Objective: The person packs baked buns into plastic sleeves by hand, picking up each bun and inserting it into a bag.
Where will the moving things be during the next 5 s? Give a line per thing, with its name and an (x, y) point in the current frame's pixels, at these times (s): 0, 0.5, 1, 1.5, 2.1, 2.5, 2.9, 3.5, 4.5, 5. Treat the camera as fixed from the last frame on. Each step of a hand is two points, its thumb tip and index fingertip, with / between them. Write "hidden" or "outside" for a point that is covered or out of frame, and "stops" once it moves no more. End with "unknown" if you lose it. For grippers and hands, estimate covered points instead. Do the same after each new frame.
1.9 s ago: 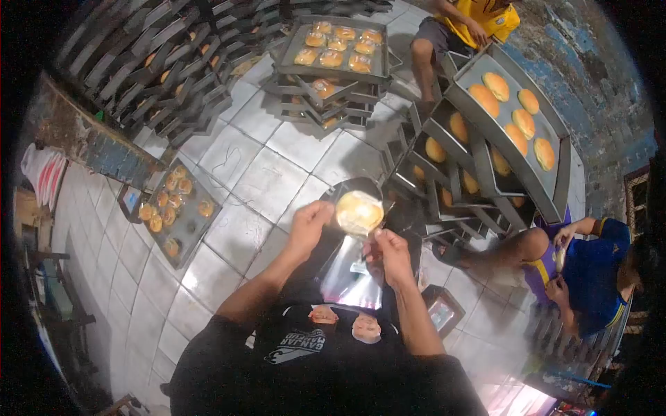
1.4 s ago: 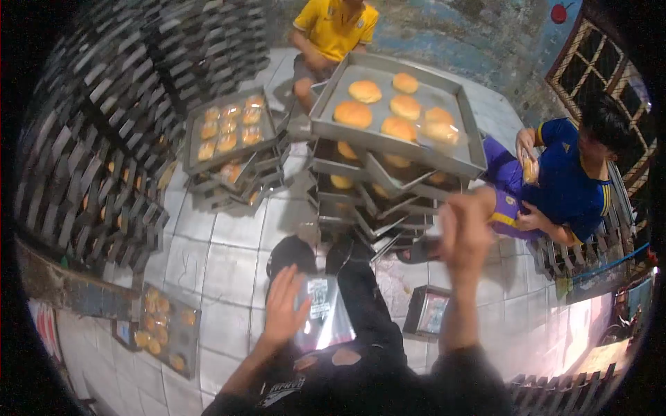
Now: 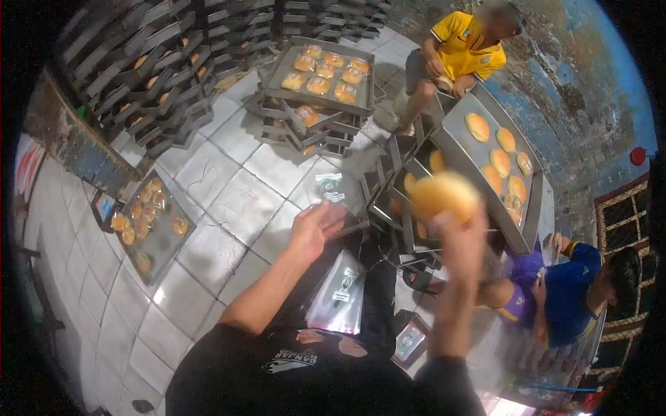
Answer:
round golden bun: (445, 198) (344, 237) (348, 212) (314, 211) (335, 218) (334, 256) (348, 266) (388, 225) (470, 142) (470, 142)
round golden bun: (491, 180) (491, 180) (491, 180) (491, 180) (491, 180) (491, 180) (491, 180) (491, 180) (491, 180) (511, 179)
clear plastic sleeve: (335, 198) (336, 211) (348, 212) (317, 216) (337, 226) (334, 255) (347, 255) (387, 224) (470, 142) (470, 142)
left hand: (325, 201)/(330, 204) (335, 214)/(353, 217) (338, 207)/(352, 200) (286, 198)/(320, 195) (308, 203)/(337, 201) (312, 221)/(330, 219) (334, 217)/(339, 226) (343, 225)/(351, 217) (344, 246)/(349, 248) (341, 239)/(349, 239)
right hand: (440, 212)/(447, 190) (347, 263)/(348, 244) (356, 242)/(353, 224) (341, 292)/(343, 289) (326, 289)/(338, 290) (353, 267)/(359, 256) (374, 236)/(374, 245) (405, 252)/(402, 258) (501, 159)/(499, 166) (510, 178)/(508, 171)

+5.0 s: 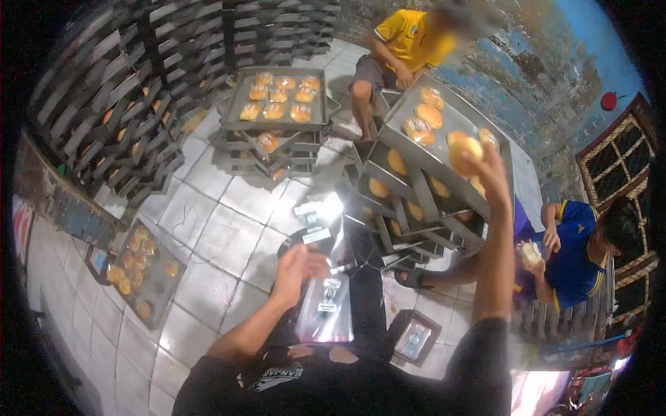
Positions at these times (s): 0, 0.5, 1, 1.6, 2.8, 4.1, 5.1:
round golden bun: (465, 155) (348, 251) (320, 237) (309, 222) (317, 252) (453, 163) (453, 163)
clear plastic sleeve: (317, 224) (324, 207) (317, 228) (310, 218) (317, 243) (453, 163) (453, 163)
clear plastic sleeve: hidden hidden hidden hidden hidden (344, 297) (338, 244)
left hand: (309, 250)/(318, 249) (322, 215)/(333, 219) (314, 247)/(319, 237) (302, 221)/(309, 215) (291, 220)/(294, 228) (335, 313)/(339, 309) (325, 250)/(329, 255)
right hand: (462, 155)/(461, 148) (354, 268)/(353, 255) (326, 264)/(321, 241) (316, 254)/(310, 232) (344, 220)/(340, 232) (379, 308)/(376, 300) (426, 106)/(435, 111)

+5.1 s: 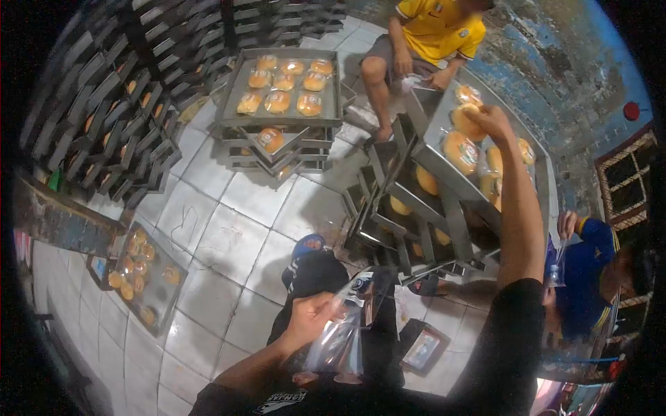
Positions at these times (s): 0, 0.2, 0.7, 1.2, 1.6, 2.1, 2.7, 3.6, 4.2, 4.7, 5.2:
round golden bun: (468, 122) (481, 119) (358, 315) (360, 319) (342, 306) (327, 277) (309, 266) (302, 287) (269, 272) (326, 313) (317, 304)
clear plastic sleeve: (354, 293) (340, 275) (326, 247) (333, 252) (336, 278) (328, 261) (314, 260) (306, 296) (276, 274) (325, 299) (317, 302)
left hand: (338, 302)/(343, 303) (332, 297)/(340, 295) (334, 265)/(337, 266) (326, 282)/(347, 278) (320, 288)/(341, 282) (314, 274)/(334, 263) (272, 266)/(316, 253) (269, 288)/(304, 277) (237, 274)/(265, 255) (307, 299)/(318, 294) (285, 312)/(291, 313)
right hand: (467, 112)/(475, 118) (484, 117)/(483, 111) (366, 324)/(364, 322) (370, 328)/(367, 324) (343, 325)/(342, 317) (336, 312)/(327, 293) (323, 346)/(321, 339) (311, 373)/(315, 371) (333, 399)/(340, 391) (345, 314)/(347, 307) (343, 322)/(349, 334)

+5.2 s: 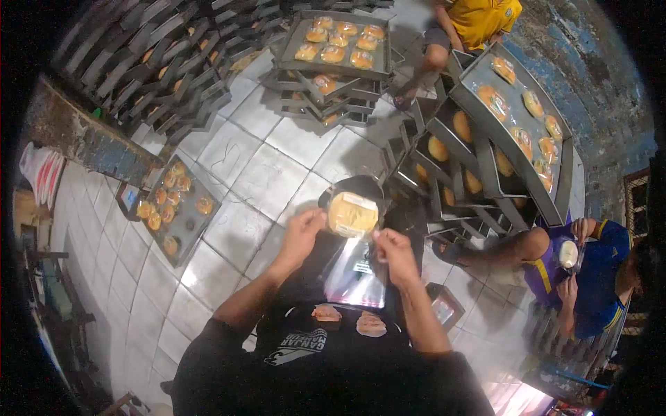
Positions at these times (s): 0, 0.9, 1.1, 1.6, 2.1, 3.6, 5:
round golden bun: (353, 214) (327, 20) stops
round golden bun: hidden hidden hidden (513, 158) (504, 158) (372, 187) (347, 160)
clear plastic sleeve: (353, 214) (518, 88) (518, 88) (518, 88) hidden hidden hidden
clear plastic sleeve: hidden (373, 251) (380, 258) (371, 178) (373, 177) (369, 175) (347, 165)
left hand: (322, 215)/(327, 219) (360, 263)/(375, 255) (367, 277)/(373, 270) (367, 196)/(374, 204) (362, 195)/(370, 194) (371, 202)/(380, 193) (317, 147)/(349, 142)
right hand: (376, 233)/(380, 246) (392, 273)/(394, 255) (425, 282)/(421, 270) (451, 247)/(454, 240) (502, 138)/(512, 145) (371, 227)/(377, 194) (354, 252)/(361, 250)

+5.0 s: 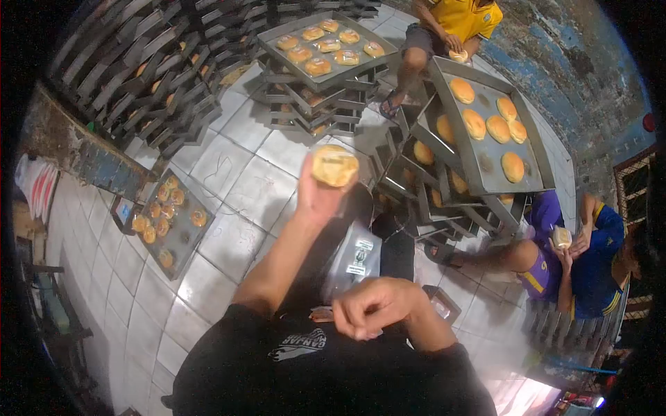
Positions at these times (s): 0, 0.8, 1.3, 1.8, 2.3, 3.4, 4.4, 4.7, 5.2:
round golden bun: (335, 166) (351, 206) (356, 208) (363, 179) (363, 213) (489, 161) stops
round golden bun: (473, 124) (473, 124) (473, 124) (473, 124) (473, 124) (473, 124) (473, 124) (474, 127) (380, 212)
clear plastic sleeve: (335, 172) (352, 203) (357, 205) (363, 177) (362, 213) (489, 161) stops
clear plastic sleeve: hidden hidden hidden hidden hidden hidden (368, 198) (369, 188) (362, 170)
left hand: (306, 155)/(337, 149) (328, 177)/(348, 182) (342, 180)/(350, 188) (324, 166)/(330, 171) (336, 186)/(343, 196) (357, 253)/(364, 237) (353, 208)/(358, 216) (351, 198)/(361, 205) (358, 161)/(369, 169)
right hand: (345, 250)/(351, 248) (369, 206)/(370, 200) (373, 199)/(375, 201) (393, 177)/(391, 191) (402, 215)/(401, 223) (443, 240)/(459, 223) (467, 104)/(471, 104) (468, 129)/(479, 116) (385, 229)/(388, 212)

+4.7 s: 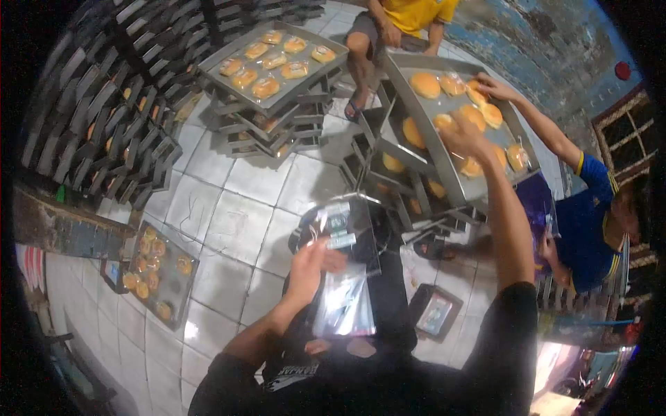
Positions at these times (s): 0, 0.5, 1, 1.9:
round golden bun: (445, 126) (355, 254) (323, 260) (317, 222)
clear plastic sleeve: (339, 227) (327, 212) (322, 248) (318, 230)
left hand: (322, 243)/(334, 247) (320, 204)/(334, 208) (307, 247)/(327, 243) (277, 216)/(314, 203)
right hand: (439, 132)/(449, 113) (364, 270)/(363, 258) (335, 284)/(327, 272) (321, 347)/(325, 344)

